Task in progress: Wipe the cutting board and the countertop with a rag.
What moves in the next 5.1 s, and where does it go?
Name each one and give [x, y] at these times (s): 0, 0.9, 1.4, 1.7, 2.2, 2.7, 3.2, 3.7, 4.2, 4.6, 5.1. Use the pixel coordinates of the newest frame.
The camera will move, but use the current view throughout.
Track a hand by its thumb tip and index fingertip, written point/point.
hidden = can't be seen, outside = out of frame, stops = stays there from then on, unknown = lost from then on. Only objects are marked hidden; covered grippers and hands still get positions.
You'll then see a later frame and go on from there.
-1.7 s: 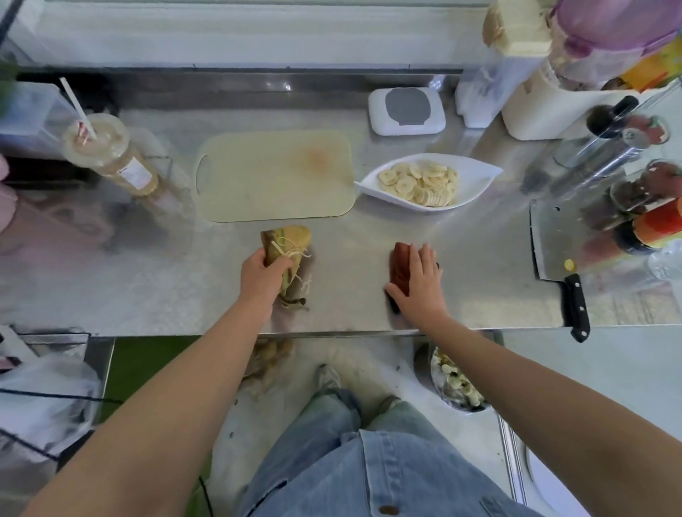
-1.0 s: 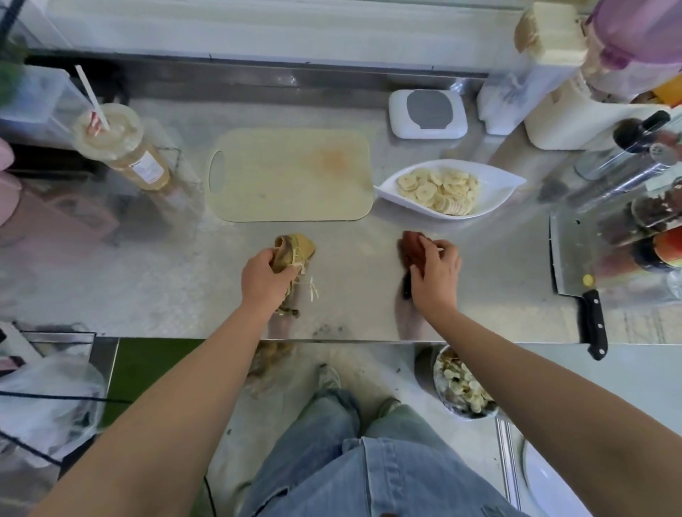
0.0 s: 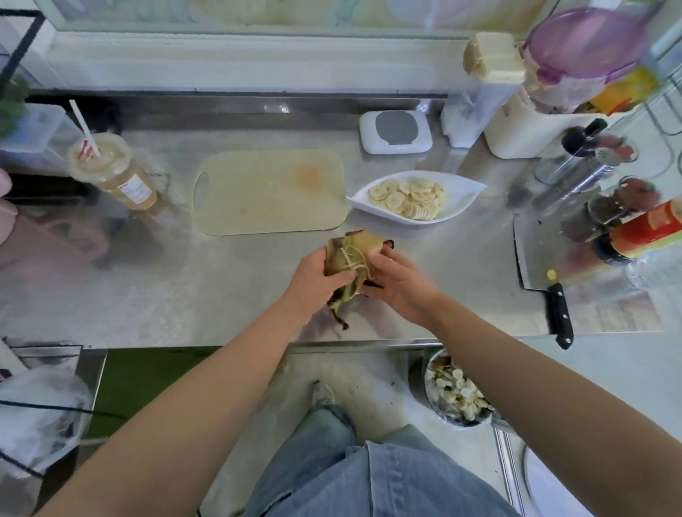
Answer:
banana peels: [351, 264] [483, 350] [458, 387] stops
red and dark gray rag: [384, 256] [384, 256] [384, 256] [384, 256] [384, 256] [384, 256] [384, 256] [360, 249] [255, 289] [309, 258] [366, 266]
left hand: [354, 275]/[351, 257] [534, 362]/[522, 361] [532, 373]/[543, 375] [540, 374]/[550, 372] [532, 372]/[542, 368] [498, 350]/[508, 353] [373, 282]/[371, 258] [354, 268]/[354, 257] [259, 306]/[235, 284] [304, 284]/[289, 249] [349, 274]/[354, 250]
right hand: [365, 254]/[355, 251] [556, 391]/[544, 375] [566, 407]/[577, 394] [550, 404]/[540, 381] [564, 394]/[559, 385] [549, 366]/[541, 376] [433, 302]/[431, 274] [426, 296]/[428, 270] [394, 293]/[388, 266] [404, 285]/[397, 262] [421, 284]/[410, 267]

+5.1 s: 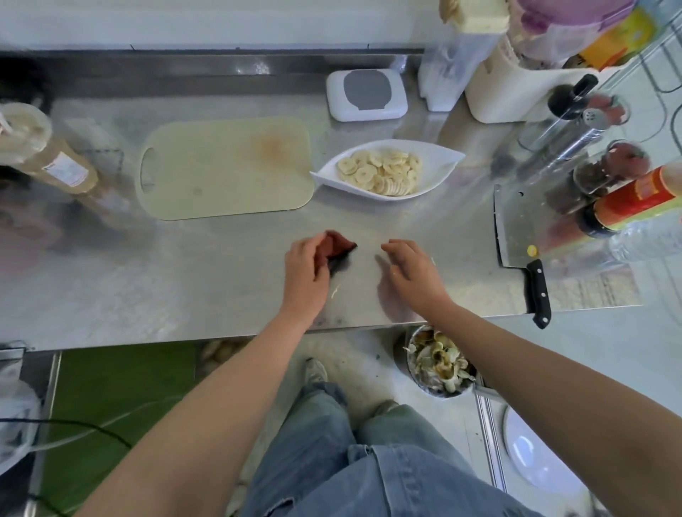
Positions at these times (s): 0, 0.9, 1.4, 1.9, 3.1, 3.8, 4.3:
red and dark gray rag: [335, 250] [348, 251] [345, 241] [341, 241] [330, 266] [399, 252] [461, 272]
pale green cutting board: [226, 168] [226, 168] [229, 175] [228, 219] [229, 228] [215, 222] [221, 222]
left hand: [317, 259]/[322, 233] [332, 249]/[343, 227] [248, 235]/[241, 218] [252, 269]/[243, 243] [251, 272]/[247, 246] [241, 258]/[237, 238] [296, 266]/[291, 253]
right hand: [395, 268]/[384, 249] [373, 252]/[360, 222] [351, 252]/[348, 232] [355, 223]/[349, 232] [337, 248]/[328, 260] [396, 242]/[397, 233] [466, 265]/[480, 259]

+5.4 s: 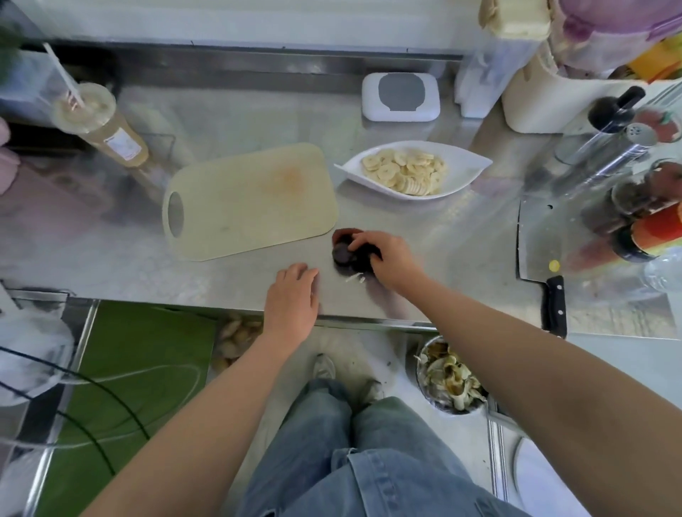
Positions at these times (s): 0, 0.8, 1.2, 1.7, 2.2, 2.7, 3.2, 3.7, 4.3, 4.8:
red and dark gray rag: [354, 254] [479, 334] [496, 350] [491, 334] [521, 377] [538, 428] [543, 427] [515, 415] [523, 408] [538, 409]
left hand: [311, 288]/[313, 268] [394, 308]/[397, 280] [408, 320]/[412, 293] [412, 314]/[413, 306] [499, 344]/[511, 344] [494, 383]/[498, 353] [532, 378]/[529, 388] [503, 383]/[513, 385] [492, 372]/[506, 337] [497, 381]/[487, 380]
right hand: [377, 255]/[353, 249] [512, 326]/[481, 333] [525, 341]/[496, 346] [525, 333]/[498, 328] [540, 358]/[539, 352] [539, 382]/[573, 417] [564, 448]/[570, 439] [586, 439]/[580, 423] [582, 443]/[593, 412] [603, 417]/[616, 448]

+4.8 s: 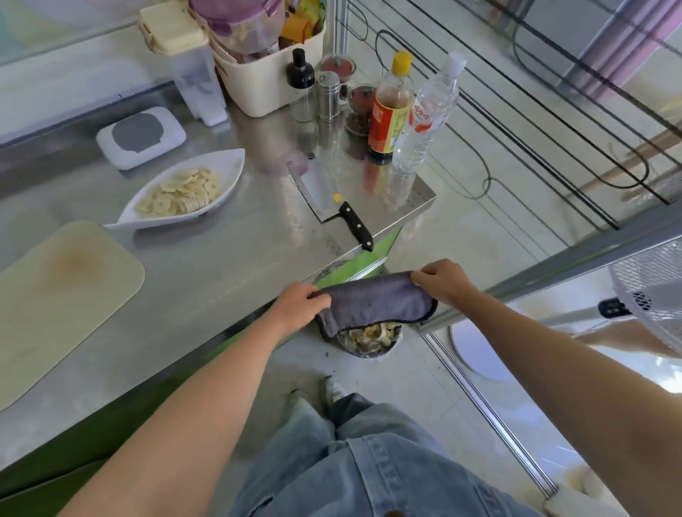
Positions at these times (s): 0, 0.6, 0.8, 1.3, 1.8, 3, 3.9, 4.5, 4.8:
red and dark gray rag: [374, 302] [297, 277] [272, 274] [276, 245] [283, 231] [307, 237] [313, 221] [328, 170] [336, 146]
cleaver with black handle: [327, 198] [327, 198] [326, 197] [299, 196] [304, 215] [368, 168] [362, 163] stops
left hand: [332, 303]/[331, 309] [276, 268]/[285, 270] [249, 264]/[259, 265] [253, 239]/[261, 238] [273, 215]/[272, 216] [305, 225]/[296, 225] [309, 207]/[296, 202] [284, 237]/[282, 224] [277, 233]/[280, 224]
right hand: [416, 276]/[429, 289] [356, 237]/[350, 228] [347, 234]/[351, 212] [328, 228]/[329, 216] [353, 240]/[340, 231] [388, 196]/[382, 193] [342, 179]/[341, 169] [343, 178]/[332, 161] [353, 159]/[342, 139]

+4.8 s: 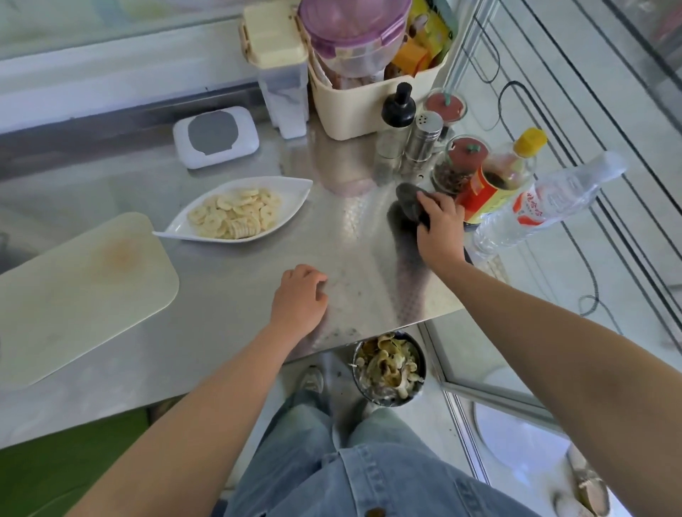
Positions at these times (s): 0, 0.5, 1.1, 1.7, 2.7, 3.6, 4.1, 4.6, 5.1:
red and dark gray rag: [413, 204] [421, 258] [353, 317] [335, 282] [389, 353] [354, 348] [311, 311] [251, 326] [245, 345]
left hand: [318, 286]/[325, 275] [309, 310]/[311, 290] [297, 335]/[293, 305] [257, 344]/[252, 317] [287, 361]/[283, 327] [287, 370]/[287, 349] [252, 374]/[261, 353] [165, 360]/[161, 338] [153, 347]/[141, 314]
right hand: [428, 225]/[423, 197] [435, 277]/[428, 254] [367, 331]/[356, 309] [358, 282]/[342, 265] [407, 353]/[391, 356] [371, 351]/[365, 347] [341, 326]/[317, 313] [276, 325]/[257, 330] [212, 301]/[209, 292]

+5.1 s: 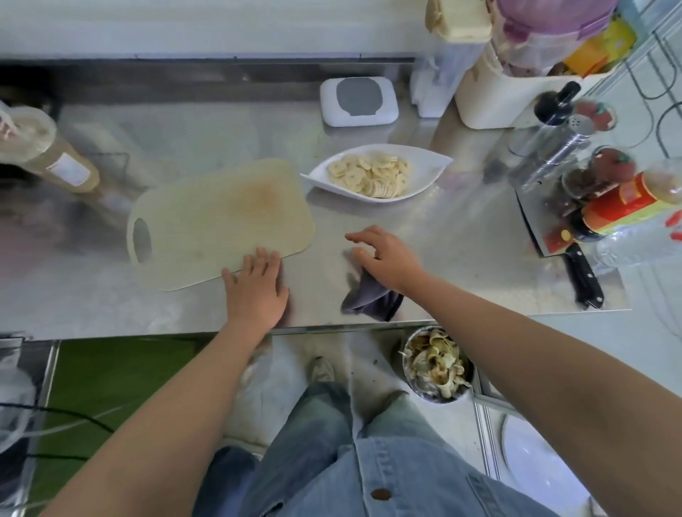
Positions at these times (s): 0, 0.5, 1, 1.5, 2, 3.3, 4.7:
red and dark gray rag: [372, 295] [375, 328] [482, 342] [468, 282] [475, 319] [509, 331] [441, 221]
pale green cutting board: [222, 224] [278, 265] [394, 267] stops
left hand: [283, 278]/[274, 247] [271, 301]/[263, 272] [367, 306]/[367, 277] [410, 276]/[409, 274] [471, 303]/[467, 301] [484, 335]/[495, 304] [422, 210]/[414, 217]
right hand: [354, 248]/[345, 239] [357, 297]/[341, 284] [467, 299]/[457, 297] [486, 242]/[467, 254] [498, 312]/[508, 309] [524, 352]/[503, 320] [463, 220]/[462, 216]

